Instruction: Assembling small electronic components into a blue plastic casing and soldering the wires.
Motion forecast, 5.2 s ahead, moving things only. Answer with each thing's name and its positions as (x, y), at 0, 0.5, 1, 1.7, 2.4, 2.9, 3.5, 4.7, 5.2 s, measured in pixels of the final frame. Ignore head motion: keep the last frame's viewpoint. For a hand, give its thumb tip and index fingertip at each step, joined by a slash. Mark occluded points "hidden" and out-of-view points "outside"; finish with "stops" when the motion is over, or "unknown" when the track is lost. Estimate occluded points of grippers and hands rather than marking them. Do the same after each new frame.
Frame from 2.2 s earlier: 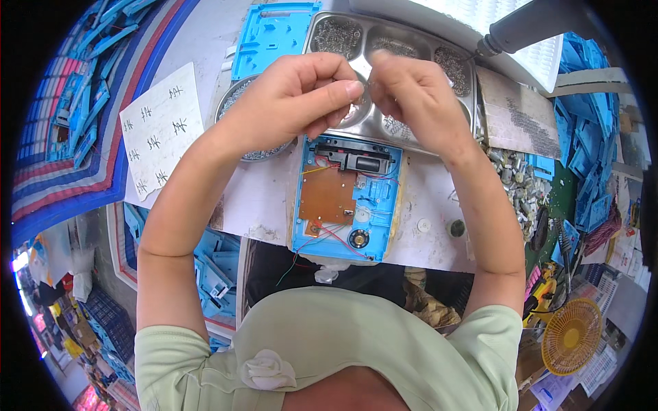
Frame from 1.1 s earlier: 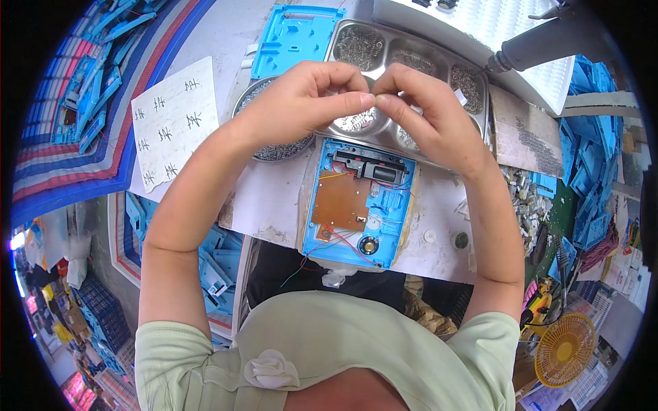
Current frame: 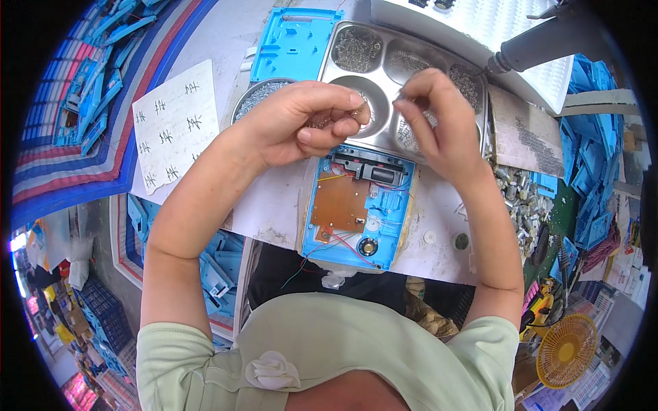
tangle of small metal springs: (347, 113) (341, 99) (388, 127) (412, 147) (414, 136) (415, 128) hidden hidden hidden
left hand: (361, 100)/(358, 120) (334, 51)/(367, 73) (379, 127)/(384, 117) (414, 130)/(405, 152) (430, 145)/(416, 133) (419, 111)/(400, 132) (412, 64)/(409, 56) (432, 70)/(424, 65) (448, 90)/(442, 83)
right hand: (399, 101)/(407, 91) (388, 117)/(389, 96) (396, 133)/(402, 123) (431, 157)/(437, 148) (440, 129)/(430, 155) (429, 129)/(435, 118) (478, 109)/(478, 98) (468, 90)/(472, 89) (486, 99)/(484, 100)

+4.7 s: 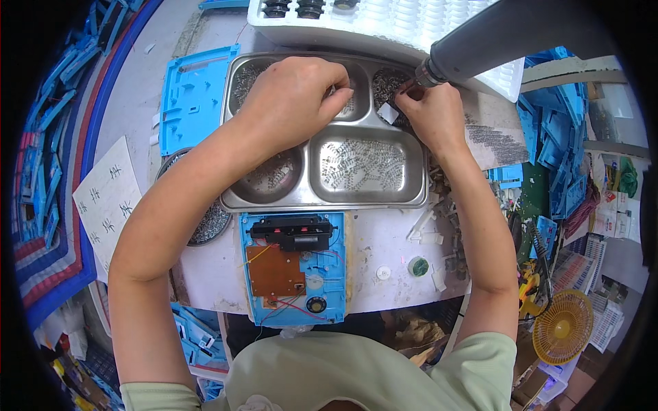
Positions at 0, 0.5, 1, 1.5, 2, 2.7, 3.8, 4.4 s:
tangle of small metal springs: hidden hidden (425, 131) (446, 149) (450, 148) hidden (397, 176) hidden
left hand: (346, 91)/(336, 86) (367, 113)/(360, 104) (427, 146)/(421, 127) (448, 151)/(436, 166) (460, 141)/(458, 157) (455, 141)/(447, 141) (400, 170)/(386, 182) (386, 173)/(365, 192)
right hand: (399, 95)/(405, 92) (421, 103)/(420, 103) (438, 134)/(429, 134) (457, 156)/(459, 150) (477, 158)/(480, 153) (478, 148)/(477, 144) (405, 158)/(393, 175) (387, 152)/(380, 173)

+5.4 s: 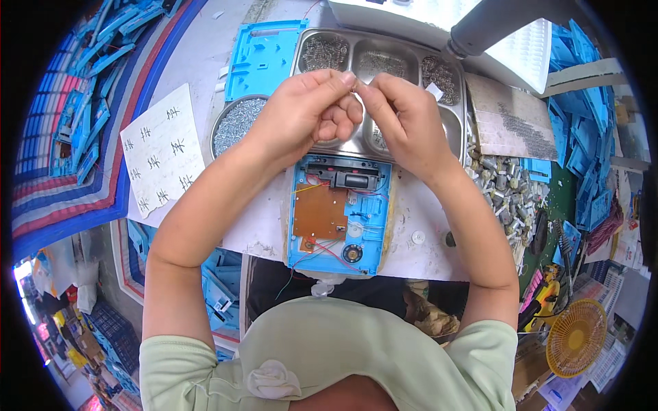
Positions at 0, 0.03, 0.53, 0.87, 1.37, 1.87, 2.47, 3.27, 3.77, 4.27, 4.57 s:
left hand: (351, 76)/(360, 94) (349, 74)/(359, 93) (353, 94)/(359, 92) (356, 113)/(356, 110) (348, 93)/(353, 99) (226, 144)/(234, 128) (342, 325)/(350, 315) (324, 307)/(322, 306) (311, 299)/(313, 293) (261, 300)/(266, 296) (260, 262)/(256, 261)
right hand: (358, 94)/(362, 102) (359, 95)/(362, 99) (372, 79)/(378, 85) (367, 98)/(376, 120) (392, 91)/(394, 89) (486, 284)/(487, 267) (389, 314)/(393, 306) (388, 321)/(394, 311) (396, 326)/(402, 316) (439, 289)/(447, 281) (470, 255)/(475, 249)

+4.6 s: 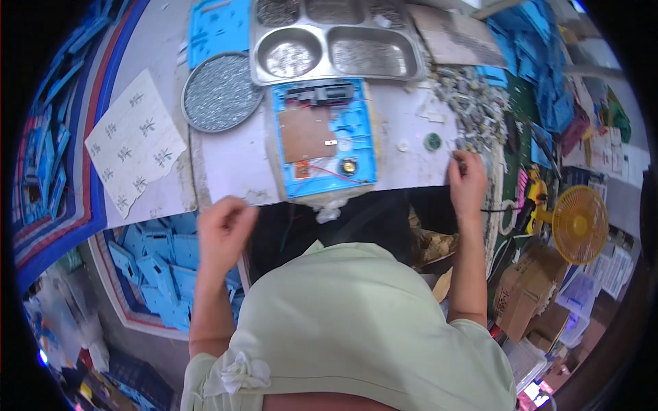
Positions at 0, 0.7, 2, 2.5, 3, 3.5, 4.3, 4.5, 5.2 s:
white plastic plunger with stem: hidden hidden (442, 112) (433, 110) (397, 165) (403, 177) (423, 169) (415, 162) (354, 141)
small metal coil spring: hidden hidden hidden hidden (364, 166) (372, 176) (403, 170) (395, 158) (338, 142)
left hand: (254, 214)/(250, 216) (291, 228)/(282, 212) (370, 57)/(366, 52) (371, 58)/(369, 48) (354, 173)/(363, 168) (363, 174)/(371, 179) (351, 136)/(348, 130) (350, 140)/(345, 134) (321, 130)/(318, 127)
right hand: (454, 161)/(456, 154) (458, 147)/(459, 138) (439, 123)/(443, 106) (431, 122)/(436, 102) (401, 174)/(402, 151) (410, 186)/(410, 164) (421, 187)/(419, 160) (411, 177)/(414, 153) (366, 151)/(363, 132)

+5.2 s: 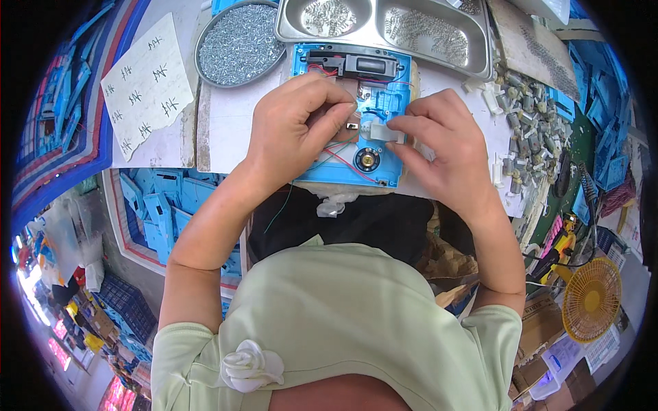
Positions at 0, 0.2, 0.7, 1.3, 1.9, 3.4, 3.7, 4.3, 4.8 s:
small grey motor with white arm: hidden hidden (454, 114) (502, 129) (547, 151) (437, 166) (432, 169) (408, 188) (454, 143)
left hand: (347, 109)/(345, 106) (351, 110)/(346, 106) (338, 115)/(342, 101) (494, 120)/(483, 115) (508, 47)/(508, 47) (411, 179)/(418, 150) (409, 178)/(413, 155) (378, 178)/(389, 169) (372, 100)/(387, 75)
right hand: (398, 148)/(400, 126) (392, 150)/(397, 131) (445, 121)/(453, 102) (497, 136)/(509, 118) (541, 160)/(549, 139) (438, 188)/(432, 145) (429, 185)/(440, 152) (409, 196)/(424, 184) (450, 153)/(465, 137)

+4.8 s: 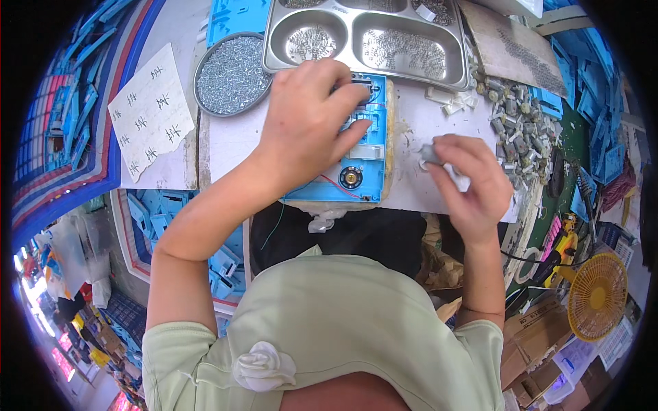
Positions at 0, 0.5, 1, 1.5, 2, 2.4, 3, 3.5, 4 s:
small grey motor with white arm: (431, 154) (433, 109) (391, 113) (367, 119) hidden hidden hidden hidden hidden
thin yellow wire: hidden hidden (299, 105) (299, 105) (295, 109) (344, 114) (344, 104) hidden hidden
thin red and blue wire pair: hidden hidden (330, 113) (324, 118) (321, 117) (318, 116) (324, 109) (367, 109) (370, 110)
left hand: (353, 120)/(362, 96) (357, 127)/(362, 113) (344, 167)/(349, 154) (329, 176)/(335, 163) (322, 168)/(322, 155) (323, 165)/(324, 153) (305, 130)/(302, 101) (350, 115)/(356, 105) (351, 113)/(364, 104)
right hand: (429, 164)/(439, 147) (430, 123)/(441, 101) (393, 126)/(400, 102) (380, 130)/(384, 114) (309, 111)/(300, 102) (353, 125)/(342, 112) (354, 112)/(354, 104) (367, 117)/(385, 115) (371, 121)/(385, 113)

